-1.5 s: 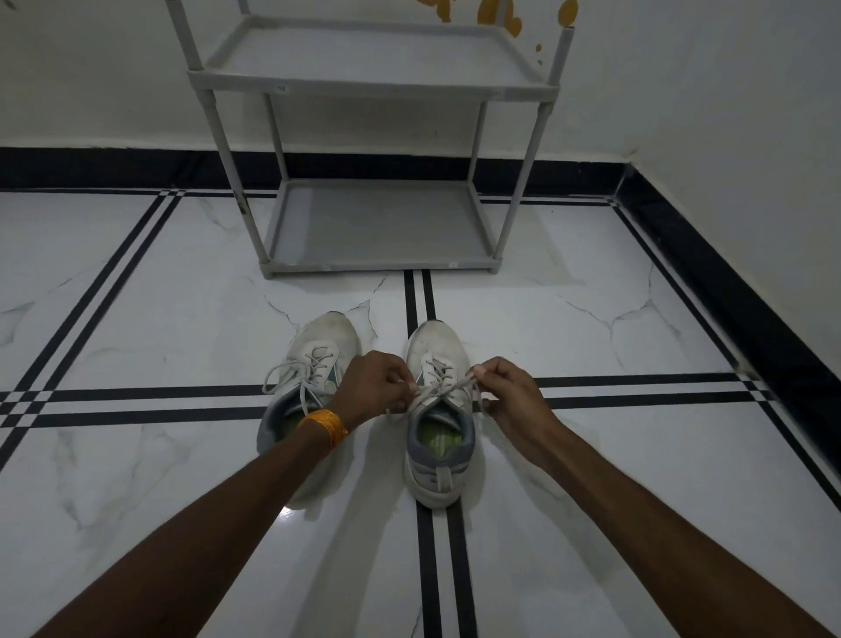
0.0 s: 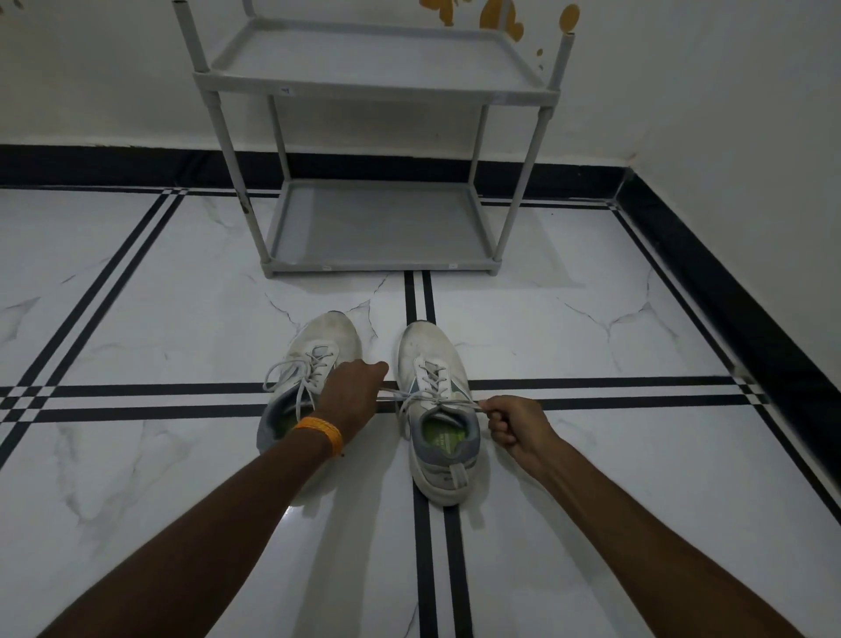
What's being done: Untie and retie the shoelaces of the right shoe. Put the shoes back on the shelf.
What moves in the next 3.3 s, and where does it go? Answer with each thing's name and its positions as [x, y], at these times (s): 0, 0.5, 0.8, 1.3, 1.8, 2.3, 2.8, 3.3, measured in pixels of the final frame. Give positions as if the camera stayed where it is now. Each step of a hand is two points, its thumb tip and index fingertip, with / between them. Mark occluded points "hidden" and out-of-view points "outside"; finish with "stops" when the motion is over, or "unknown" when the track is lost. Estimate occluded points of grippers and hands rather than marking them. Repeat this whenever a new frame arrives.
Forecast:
white and grey sneaker: [439, 410] [439, 411] [438, 412] [438, 412] [417, 402] [417, 343] outside outside
white and grey sneaker: [307, 389] [307, 389] [307, 389] [307, 389] [318, 400] [345, 337] outside outside
left hand: [360, 391]/[366, 388] [433, 378]/[441, 366] [433, 394]/[424, 392] [420, 399]/[427, 390] [320, 395]/[312, 401] [326, 345]/[319, 345] outside outside
right hand: [483, 411]/[491, 412] [439, 403]/[449, 381] [458, 407]/[458, 392] [459, 406]/[466, 408] [428, 416]/[432, 394] [441, 354]/[441, 328] outside outside

